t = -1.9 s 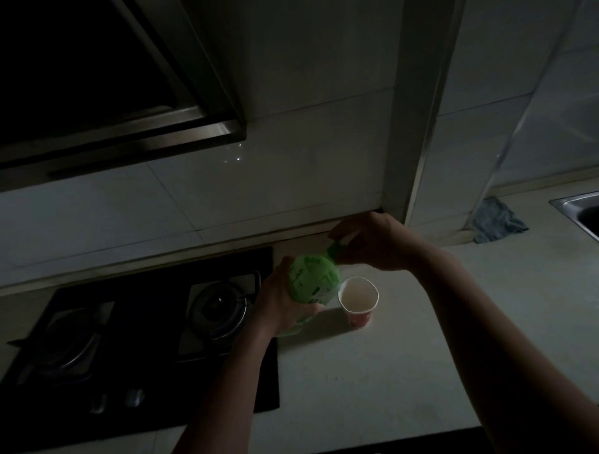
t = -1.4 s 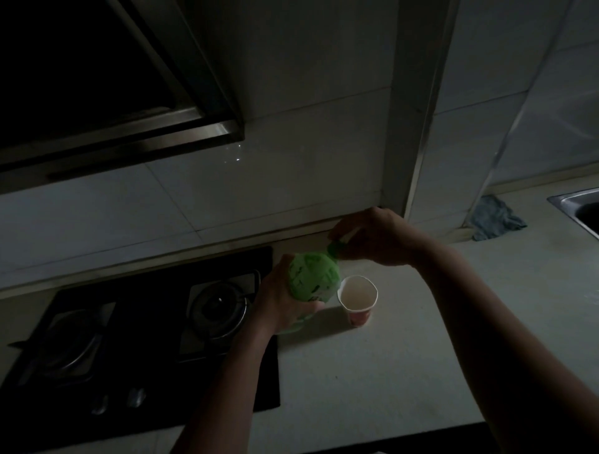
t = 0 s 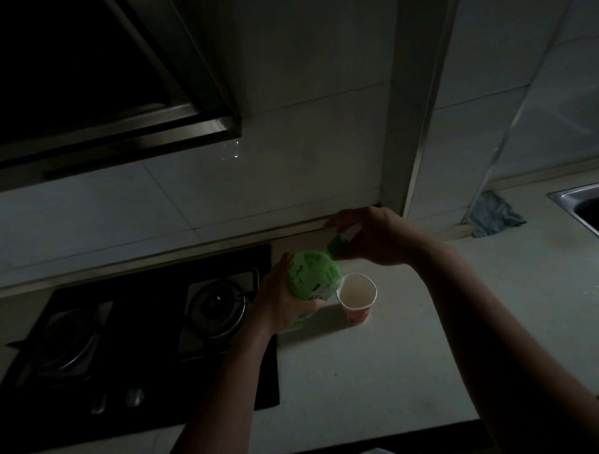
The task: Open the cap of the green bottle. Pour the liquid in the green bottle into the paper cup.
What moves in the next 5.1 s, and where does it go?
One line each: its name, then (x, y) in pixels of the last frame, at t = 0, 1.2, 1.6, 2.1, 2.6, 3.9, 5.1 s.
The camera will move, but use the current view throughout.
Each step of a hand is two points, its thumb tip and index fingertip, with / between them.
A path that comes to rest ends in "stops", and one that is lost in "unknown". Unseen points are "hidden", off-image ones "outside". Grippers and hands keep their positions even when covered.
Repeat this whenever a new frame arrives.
green plastic bottle: (305, 286) (282, 294) (283, 293) (280, 294) (276, 291) (269, 291) (272, 286)
small green bottle cap: (337, 245) (409, 244) (396, 249) (393, 250) stops
left hand: (326, 305)/(306, 264) (298, 317)/(290, 272) (297, 316)/(291, 272) (292, 315)/(290, 269) (283, 314)/(288, 266) (274, 311)/(284, 266) (271, 304)/(286, 264)
right hand: (336, 251)/(326, 224) (402, 249)/(398, 236) (391, 247)/(385, 246) (388, 248)/(385, 247) (384, 249)/(381, 246) stops

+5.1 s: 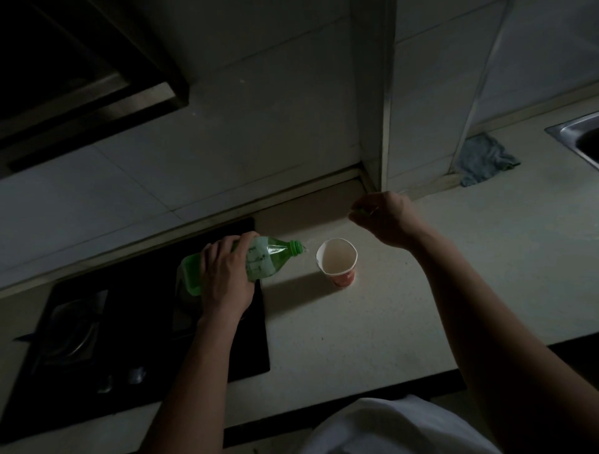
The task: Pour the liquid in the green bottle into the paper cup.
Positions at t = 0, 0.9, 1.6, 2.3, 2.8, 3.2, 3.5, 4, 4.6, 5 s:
green plastic bottle: (241, 262) (240, 261) (240, 260) (249, 254) stops
left hand: (244, 280)/(254, 238) (243, 280)/(253, 236) (242, 278)/(254, 235) (254, 272)/(264, 228) stops

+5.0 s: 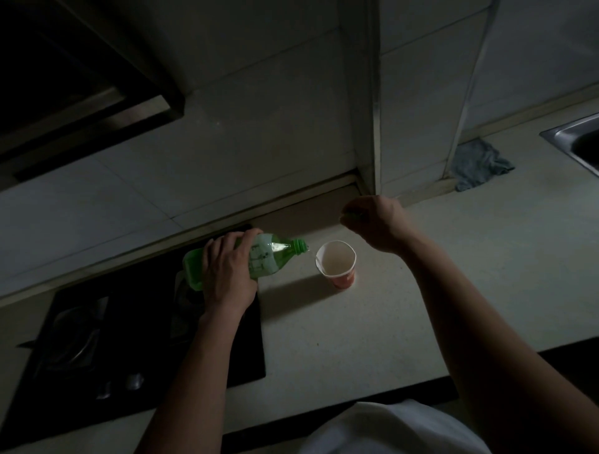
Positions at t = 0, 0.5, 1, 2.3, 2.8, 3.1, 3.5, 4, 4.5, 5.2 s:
green plastic bottle: (244, 258) (244, 258) (244, 256) (244, 254) (245, 253) (247, 253) (247, 252) (247, 250) (248, 247) (248, 245)
left hand: (247, 277)/(258, 234) (247, 278)/(259, 233) (248, 272)/(259, 231) (247, 271)/(259, 230) (249, 271)/(260, 228) (250, 269)/(262, 229) (250, 270)/(262, 228) (250, 268)/(264, 226) (251, 264)/(264, 224) (251, 262)/(265, 221)

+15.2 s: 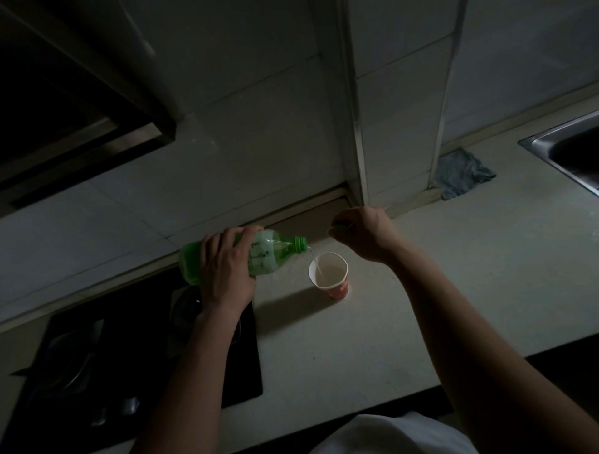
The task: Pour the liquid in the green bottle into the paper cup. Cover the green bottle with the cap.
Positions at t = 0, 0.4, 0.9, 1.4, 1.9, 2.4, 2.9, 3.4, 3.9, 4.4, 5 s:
green plastic bottle: (241, 255) (241, 255) (241, 255) (240, 254) (241, 254) (241, 253) (244, 257) (252, 267) (260, 284) (262, 288) (251, 294)
small green bottle cap: (341, 227) (341, 229) (340, 230) (340, 230) (340, 230) (340, 229) (340, 224) (335, 220) (301, 233) (275, 251) (263, 250)
left hand: (245, 270)/(258, 230) (244, 273)/(258, 231) (244, 271)/(257, 232) (243, 271)/(257, 231) (242, 270)/(256, 230) (243, 269)/(257, 230) (249, 274)/(257, 232) (272, 285)/(255, 242) (286, 298)/(258, 257) (282, 306)/(257, 260) (271, 316)/(254, 262)
right hand: (333, 229)/(332, 225) (333, 229)/(332, 225) (332, 231)/(331, 225) (333, 231)/(331, 226) (332, 229)/(330, 226) (332, 229)/(331, 226) (332, 228)/(330, 219) (328, 225)/(327, 211) (299, 240)/(296, 225) (275, 254)/(273, 240) (263, 255)/(256, 237)

